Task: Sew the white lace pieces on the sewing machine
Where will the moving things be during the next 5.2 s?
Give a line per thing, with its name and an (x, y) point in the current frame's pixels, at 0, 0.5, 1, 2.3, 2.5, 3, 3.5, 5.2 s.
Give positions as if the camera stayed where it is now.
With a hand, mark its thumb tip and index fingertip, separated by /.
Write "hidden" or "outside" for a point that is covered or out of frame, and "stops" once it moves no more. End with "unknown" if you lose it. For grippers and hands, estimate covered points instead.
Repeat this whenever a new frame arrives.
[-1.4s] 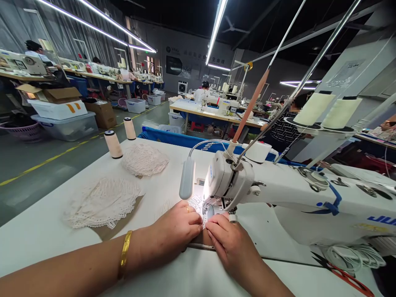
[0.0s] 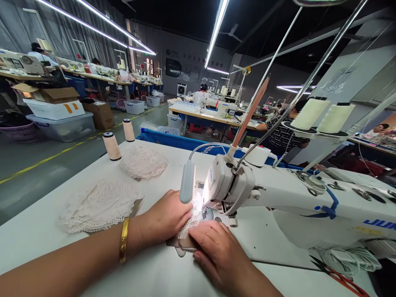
white lace piece: (193, 220) (205, 230) (207, 231) (206, 232) (206, 233) (206, 231) (207, 228) (201, 233)
left hand: (192, 213)/(188, 219) (194, 227)/(190, 233) (196, 230)/(197, 238) (196, 235)/(196, 240) (197, 234)/(195, 239) (196, 235)/(195, 241) (196, 238)/(193, 246) (197, 213)/(192, 212)
right hand: (201, 244)/(194, 233) (226, 232)/(216, 233) (219, 243)/(208, 250) (216, 240)/(203, 238) (216, 240)/(204, 240) (215, 239)/(199, 234) (216, 245)/(201, 245) outside

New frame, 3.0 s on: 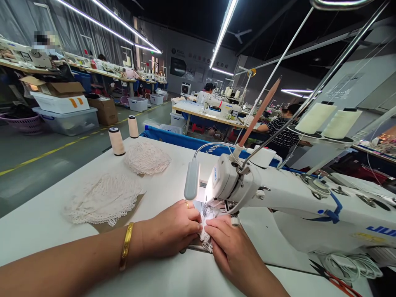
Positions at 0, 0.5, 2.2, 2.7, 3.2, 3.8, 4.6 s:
white lace piece: (207, 229) (208, 226) (202, 230) (204, 238) (203, 241) (197, 243) (196, 245)
left hand: (197, 232)/(196, 238) (197, 235)/(194, 243) (198, 211)/(194, 210) (200, 224)/(199, 224) (203, 234)/(193, 224) (201, 239)/(191, 235) (202, 228)/(192, 229)
right hand: (216, 237)/(200, 231) (216, 243)/(202, 243) outside unknown

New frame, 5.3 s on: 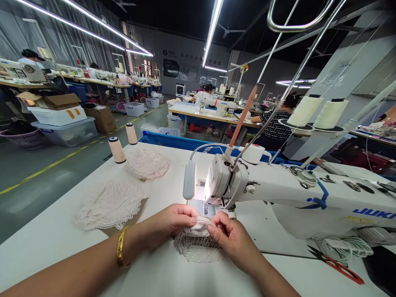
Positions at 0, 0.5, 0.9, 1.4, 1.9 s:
right hand: (207, 225)/(214, 233) (206, 225)/(207, 228) (208, 223)/(211, 233) (210, 220)/(213, 232) (207, 224)/(214, 235)

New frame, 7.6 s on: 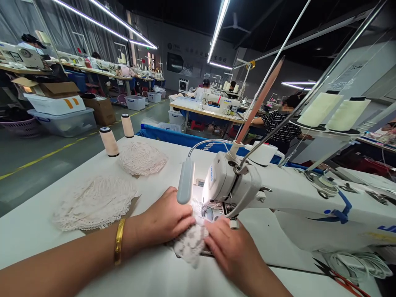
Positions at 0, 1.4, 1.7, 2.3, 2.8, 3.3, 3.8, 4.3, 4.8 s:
white lace piece: (191, 238) (208, 225) (208, 222) (207, 213) (203, 211) (218, 255) (202, 271) (199, 269) (198, 268)
red-handled scissors: hidden hidden hidden hidden hidden outside (329, 277) (306, 279) (290, 270)
left hand: (194, 219)/(186, 224) (197, 235)/(201, 237) (196, 230)/(201, 234) (195, 224)/(199, 231) (194, 217)/(198, 219) (224, 257)/(212, 246) (207, 236)/(207, 235) (200, 248)/(205, 227) (202, 241)/(199, 228)
right hand: (211, 233)/(206, 227) (218, 237)/(205, 236) (221, 234)/(206, 229) (219, 235)/(202, 227) (215, 219)/(206, 213) (216, 279)/(205, 280) (323, 276)/(315, 267) (297, 283)/(290, 263) (289, 267)/(280, 261)

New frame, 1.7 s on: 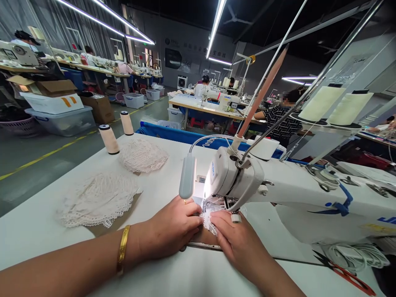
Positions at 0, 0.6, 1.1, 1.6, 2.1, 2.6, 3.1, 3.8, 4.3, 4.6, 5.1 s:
white lace piece: (209, 217) (209, 209) (204, 207) (220, 248) (204, 264) (201, 262) (201, 261) (195, 253) (197, 254) (198, 258) (196, 258)
red-handled scissors: hidden hidden hidden outside (328, 267) (305, 269) (290, 262) (220, 286) (231, 266) (228, 269) (225, 255)
left hand: (198, 225)/(202, 228) (196, 219)/(200, 226) (196, 212)/(199, 215) (226, 250)/(214, 240) (209, 230)/(209, 230) (203, 242)/(206, 222) (204, 235)/(201, 223) (185, 224)/(189, 236) (189, 225)/(193, 235) (190, 228)/(193, 241) (188, 228)/(196, 239)
right hand: (222, 228)/(208, 224) (220, 229)/(204, 222) (216, 214)/(207, 208) (218, 271)/(208, 272) (322, 266)/(314, 258) (297, 274)/(290, 255) (289, 258)/(280, 253) (216, 250)/(206, 253) (209, 248)/(205, 241) (216, 241)/(211, 247) (211, 242)/(211, 234)

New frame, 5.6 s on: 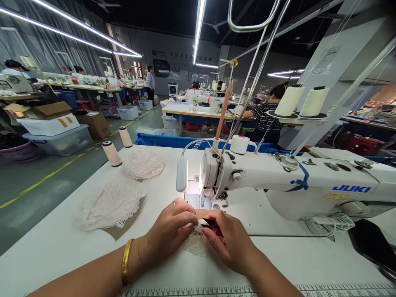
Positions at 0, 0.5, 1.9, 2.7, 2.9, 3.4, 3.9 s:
white lace piece: (197, 239) (196, 239) (198, 241) (199, 240) (198, 239) (199, 239) (203, 232)
red-handled scissors: (212, 224) (212, 224) (216, 231) (217, 228) (217, 229) (217, 232) (228, 220)
left hand: (189, 219)/(196, 226) (188, 219)/(196, 226) (196, 225)/(200, 232) (193, 220)/(197, 226) (193, 220)/(197, 227) (196, 224)/(199, 230) (193, 208)/(191, 213)
right hand: (207, 228)/(207, 224) (206, 229)/(206, 224) (206, 232)/(210, 232) (207, 231)/(212, 230) (206, 232)/(211, 231) (205, 234)/(212, 233) (214, 219)/(225, 228)

